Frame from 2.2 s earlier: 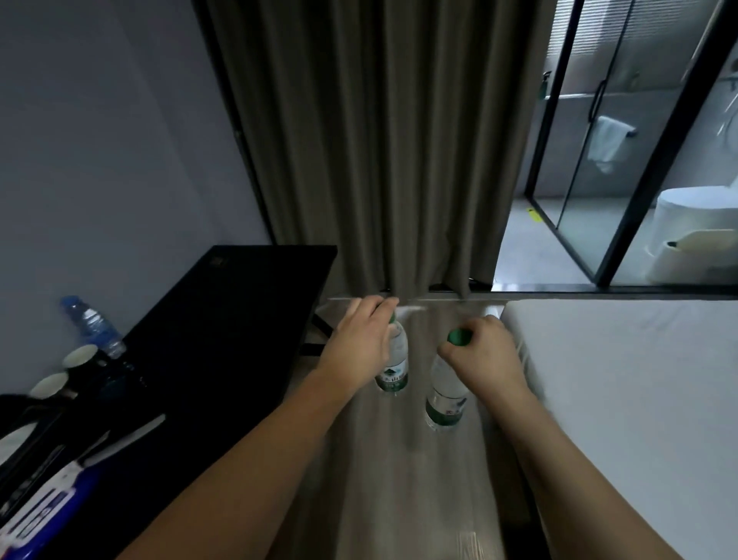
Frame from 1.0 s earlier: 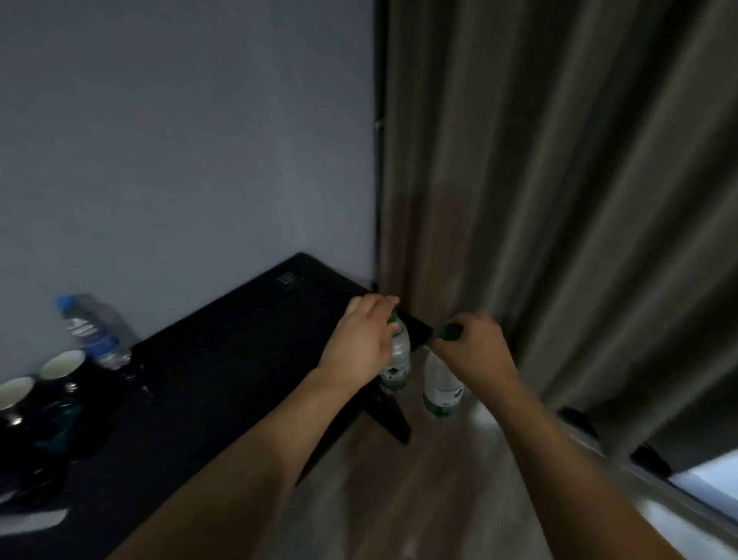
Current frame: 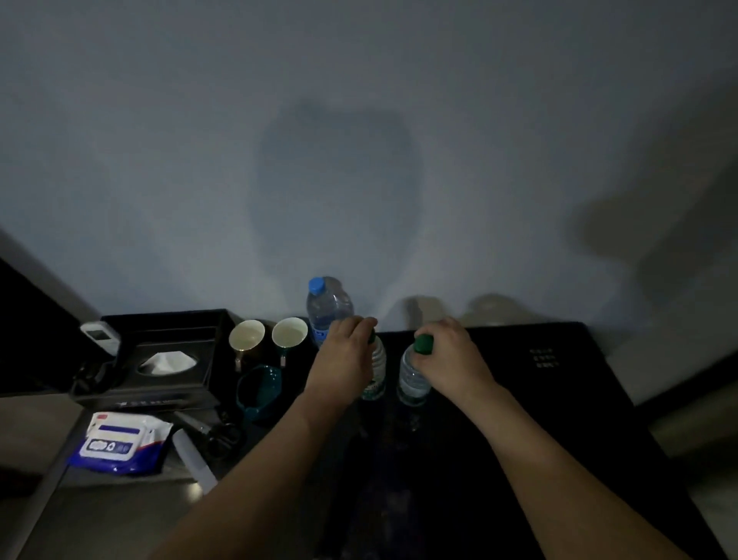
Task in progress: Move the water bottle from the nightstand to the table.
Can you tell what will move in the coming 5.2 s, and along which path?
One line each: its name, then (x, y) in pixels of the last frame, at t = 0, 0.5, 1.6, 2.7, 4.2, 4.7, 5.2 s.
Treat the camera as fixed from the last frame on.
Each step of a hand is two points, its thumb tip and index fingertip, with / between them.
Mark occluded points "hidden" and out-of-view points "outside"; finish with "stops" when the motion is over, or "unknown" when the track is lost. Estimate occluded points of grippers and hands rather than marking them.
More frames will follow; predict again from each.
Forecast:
green-capped water bottle: (374, 369) (359, 317) (352, 316) stops
green-capped water bottle: (415, 372) (380, 319) (382, 308) stops
left hand: (366, 348)/(372, 320) (350, 302)/(352, 285) (315, 379)/(297, 348) unknown
right hand: (414, 351)/(416, 339) (377, 297)/(379, 290) (377, 374)/(374, 327) unknown

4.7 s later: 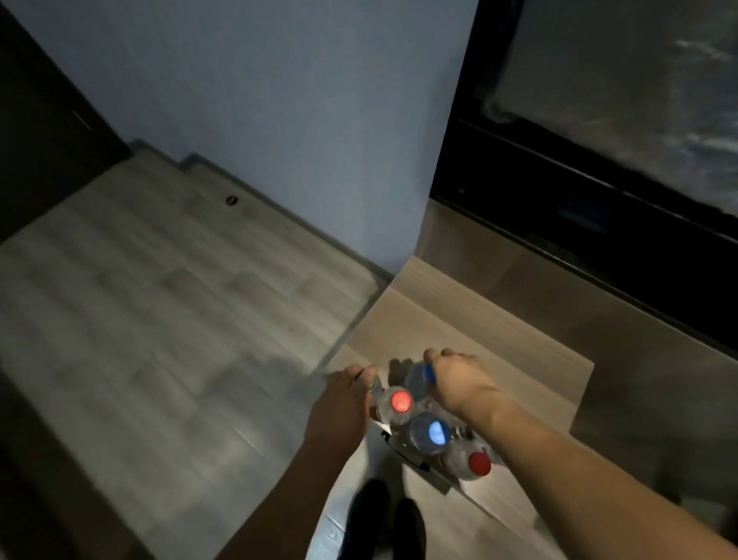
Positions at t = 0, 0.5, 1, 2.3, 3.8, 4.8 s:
green-capped water bottle: (375, 393) (370, 312) outside hidden hidden hidden
blue-capped water bottle: (421, 379) (461, 346) outside hidden hidden hidden
left hand: (367, 397)/(374, 371) (360, 318)/(370, 273) outside unknown
right hand: (431, 380)/(428, 362) (474, 324)/(494, 323) outside unknown

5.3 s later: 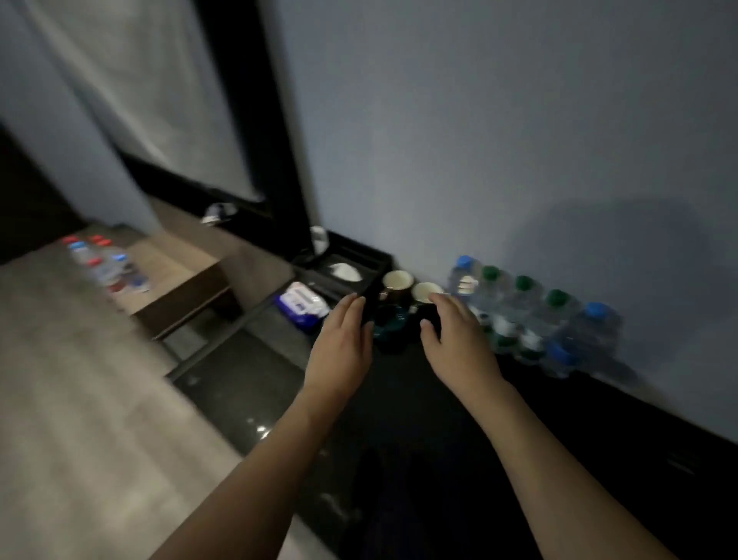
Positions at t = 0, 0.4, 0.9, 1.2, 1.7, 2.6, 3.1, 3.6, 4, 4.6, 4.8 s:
red-capped bottle with red label: (72, 246) (72, 246) (72, 246) (72, 246) (72, 246) (68, 242) (72, 231) (58, 175) (59, 205) outside outside
red-capped clear bottle without label: (98, 244) (98, 244) (98, 244) (98, 244) (98, 244) (93, 240) (90, 234) (58, 177) (33, 227) outside outside
left hand: (368, 324)/(360, 298) outside outside outside outside (55, 226)/(67, 224) (63, 218)/(73, 213) (47, 171)/(60, 149) (51, 189)/(58, 176) outside outside
right hand: (423, 320)/(428, 292) (52, 364)/(52, 327) outside outside outside (80, 229)/(90, 228) (82, 220)/(90, 221) (49, 160)/(56, 162) (21, 201)/(27, 203) outside outside

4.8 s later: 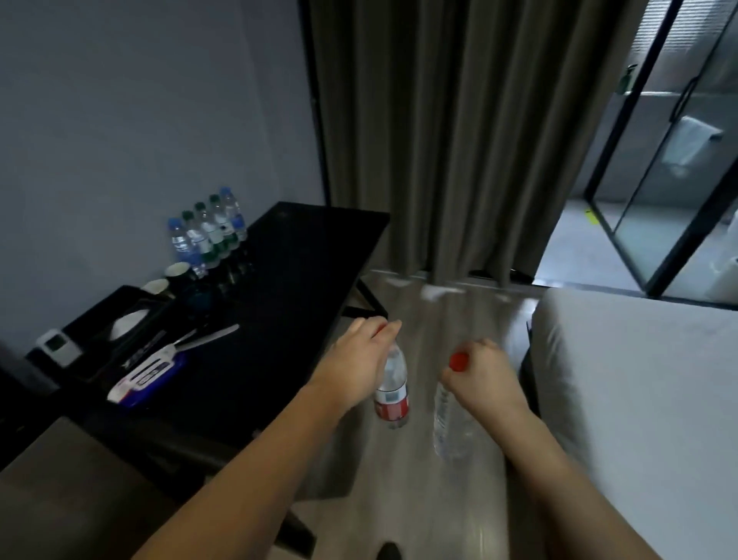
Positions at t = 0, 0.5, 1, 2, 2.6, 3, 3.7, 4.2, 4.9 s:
red-capped bottle with red label: (392, 387) (442, 257) (400, 212) (278, 195) (244, 202) stops
red-capped clear bottle without label: (453, 413) (475, 271) (425, 207) (295, 185) (251, 200) stops
left hand: (382, 348)/(396, 314) (443, 228)/(452, 211) (398, 184)/(396, 168) (271, 177)/(267, 167) (242, 191)/(235, 187) (251, 185)/(239, 177) (313, 233)/(297, 228) (465, 415)/(471, 435) unknown
right hand: (444, 372)/(453, 372) (478, 239)/(483, 235) (423, 182)/(425, 180) (289, 168)/(288, 167) (247, 187)/(245, 185) (258, 174)/(248, 169) (306, 205)/(279, 198) (408, 347)/(383, 361) unknown

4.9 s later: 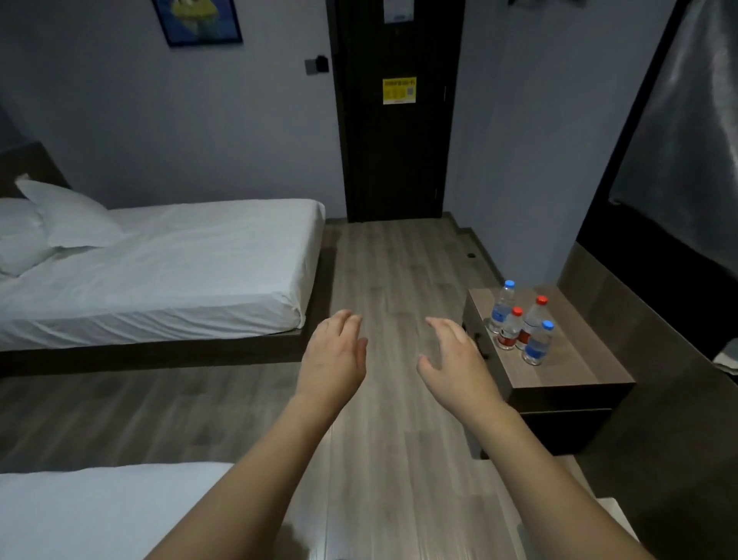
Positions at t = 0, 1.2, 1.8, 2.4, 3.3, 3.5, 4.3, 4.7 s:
blue-capped water bottle: (502, 306) (502, 306) (502, 306) (506, 281) (558, 308) (543, 395) hidden hidden
red-capped bottle with red label: (533, 321) (533, 321) (533, 321) (545, 277) (555, 327) (508, 418) hidden hidden
left hand: (361, 336)/(354, 319) (460, 200)/(464, 196) (521, 258)/(530, 258) (510, 261)/(516, 263) (574, 279)/(606, 285) (562, 368)/(598, 391) unknown
right hand: (420, 351)/(427, 311) (490, 219)/(503, 211) (547, 273)/(562, 276) (553, 256)/(559, 261) (583, 296)/(586, 307) (544, 391)/(541, 405) unknown

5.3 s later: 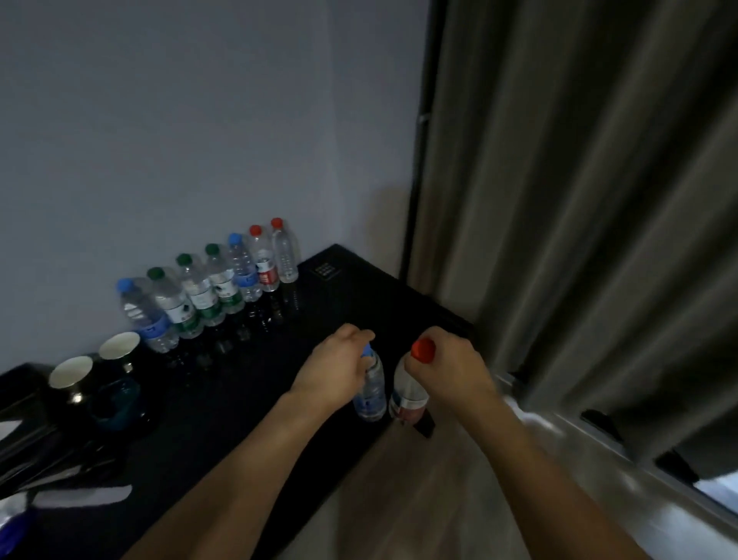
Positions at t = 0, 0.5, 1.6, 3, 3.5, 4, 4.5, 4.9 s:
blue-capped water bottle: (369, 387) (265, 332) (169, 301) hidden hidden hidden hidden hidden
red-capped bottle with red label: (411, 386) (296, 313) (186, 285) hidden hidden hidden hidden hidden
left hand: (369, 352)/(374, 326) (253, 311)/(247, 293) (159, 294)/(144, 278) unknown
right hand: (407, 358)/(416, 347) (285, 296)/(290, 291) (185, 279)/(183, 259) unknown

